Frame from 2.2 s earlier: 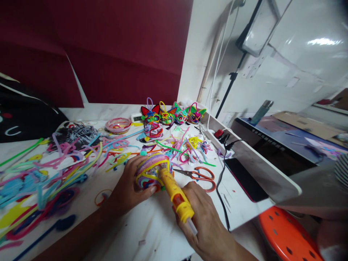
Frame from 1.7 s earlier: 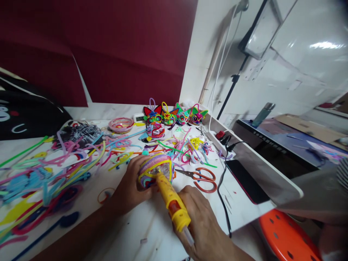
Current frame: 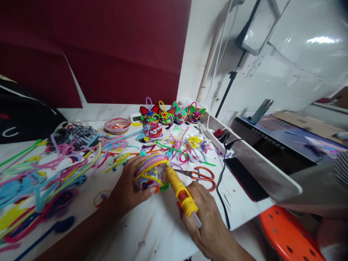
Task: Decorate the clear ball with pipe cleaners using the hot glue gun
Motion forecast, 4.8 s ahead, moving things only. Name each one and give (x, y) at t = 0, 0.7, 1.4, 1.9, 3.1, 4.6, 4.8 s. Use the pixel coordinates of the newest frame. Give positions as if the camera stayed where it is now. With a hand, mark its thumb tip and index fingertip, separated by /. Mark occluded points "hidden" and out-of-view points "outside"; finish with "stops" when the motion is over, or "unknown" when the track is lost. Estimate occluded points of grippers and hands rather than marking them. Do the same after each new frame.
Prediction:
yellow hot glue gun: (182, 194) (174, 202) (165, 209) (174, 202) (179, 197) (173, 203) (176, 200)
right hand: (183, 207)/(182, 206) (175, 216)/(174, 214) (165, 229)/(165, 219) (176, 216)/(174, 213) (179, 210)/(179, 209) (174, 218)/(174, 216) (177, 214)/(176, 212)

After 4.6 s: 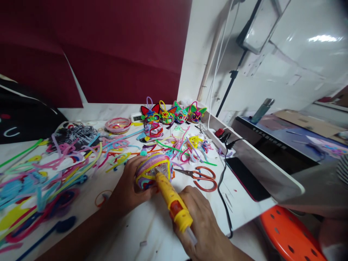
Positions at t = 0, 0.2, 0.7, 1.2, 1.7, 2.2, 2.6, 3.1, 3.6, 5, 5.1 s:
yellow hot glue gun: (175, 203) (177, 200) (183, 194) (186, 209) (178, 226) stops
green pipe cleaner: (170, 149) (170, 149) (170, 149) (170, 149) (170, 149) (170, 149) (169, 146) (163, 137) (154, 163) (173, 141) (173, 140)
left hand: (153, 184)/(148, 160) (153, 184)/(148, 160) (153, 184)/(148, 159) (152, 182)/(145, 158) (149, 175)/(141, 155) (147, 173)/(142, 154) (149, 179)/(143, 155) (150, 183)/(144, 158) (152, 185)/(148, 159) stops
right hand: (176, 218)/(176, 216) (178, 214)/(178, 212) (183, 205)/(183, 206) (189, 217)/(183, 201) (184, 238)/(176, 219) (207, 161)/(202, 162) (177, 148)/(174, 148) (168, 138)/(164, 139) (161, 165)/(161, 165) (159, 168)/(159, 171) (158, 169)/(158, 171)

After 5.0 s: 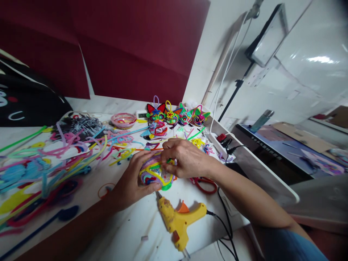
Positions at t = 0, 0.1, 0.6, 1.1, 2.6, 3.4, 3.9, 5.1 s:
green pipe cleaner: (189, 138) (189, 138) (191, 140) (198, 149) (165, 167) (163, 164) (169, 161) (168, 162)
left hand: (159, 181)/(155, 155) (160, 181)/(155, 155) (148, 169)/(155, 156) (148, 168)/(154, 158) (148, 166)/(152, 157) (145, 156)/(148, 155) (161, 160)/(159, 152) (161, 159)/(156, 151)
right hand: (166, 165)/(166, 168) (165, 166)/(165, 168) (163, 168)/(162, 170) (171, 168)/(165, 168) (168, 168)/(175, 167) (161, 164)/(174, 160) stops

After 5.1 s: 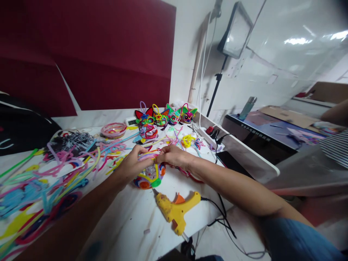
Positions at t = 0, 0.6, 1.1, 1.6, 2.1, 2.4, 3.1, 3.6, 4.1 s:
green pipe cleaner: (156, 161) (201, 170) (197, 167) (196, 170) (194, 172) (194, 175) (155, 166) stops
right hand: (154, 163)/(162, 160) (166, 163)/(162, 165) (164, 166)/(160, 168) (161, 165)/(160, 168) (159, 167)/(158, 171) (158, 170)/(156, 173) (156, 180)/(153, 181) (157, 182)/(154, 179) (158, 183)/(155, 183)

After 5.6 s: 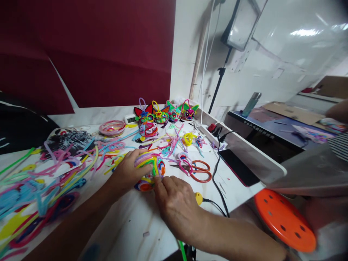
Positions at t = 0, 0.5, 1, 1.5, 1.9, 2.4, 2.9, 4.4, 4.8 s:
yellow hot glue gun: (198, 199) (198, 199) (198, 199) (198, 199) (198, 199) (198, 199) (175, 215) (184, 164) (183, 162)
green pipe cleaner: (181, 246) (188, 248) (188, 249) (167, 213) (163, 208) (161, 206) (161, 208) (159, 200) (158, 200)
left hand: (150, 164)/(148, 152) (150, 163)/(148, 152) (151, 166)/(148, 154) (149, 168)/(146, 155) (151, 165)/(147, 153) (150, 163)/(147, 152) (150, 165)/(147, 152) (151, 172)/(152, 158) (151, 172)/(152, 158)
right hand: (160, 188)/(155, 184) (159, 190)/(155, 176) (159, 189)/(154, 178) (180, 193)/(173, 193) (198, 197)/(189, 193) (203, 184)/(195, 181) (188, 215)/(173, 202) (186, 178)/(185, 179) (184, 176)/(183, 177)

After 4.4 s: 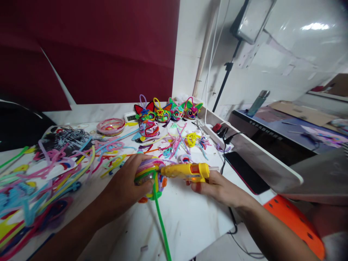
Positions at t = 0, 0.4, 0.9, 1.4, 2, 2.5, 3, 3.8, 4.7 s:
yellow hot glue gun: (189, 171) (187, 168) (187, 168) (189, 173) (193, 191) (186, 203) (174, 210) (173, 220) (173, 220)
right hand: (191, 187)/(189, 188) (189, 184)/(187, 185) (188, 184)/(191, 187) (188, 187)/(189, 189) (194, 195)/(186, 181) (196, 203)/(185, 192) (182, 218)/(177, 195) (162, 194)/(154, 176) (166, 190)/(154, 178)

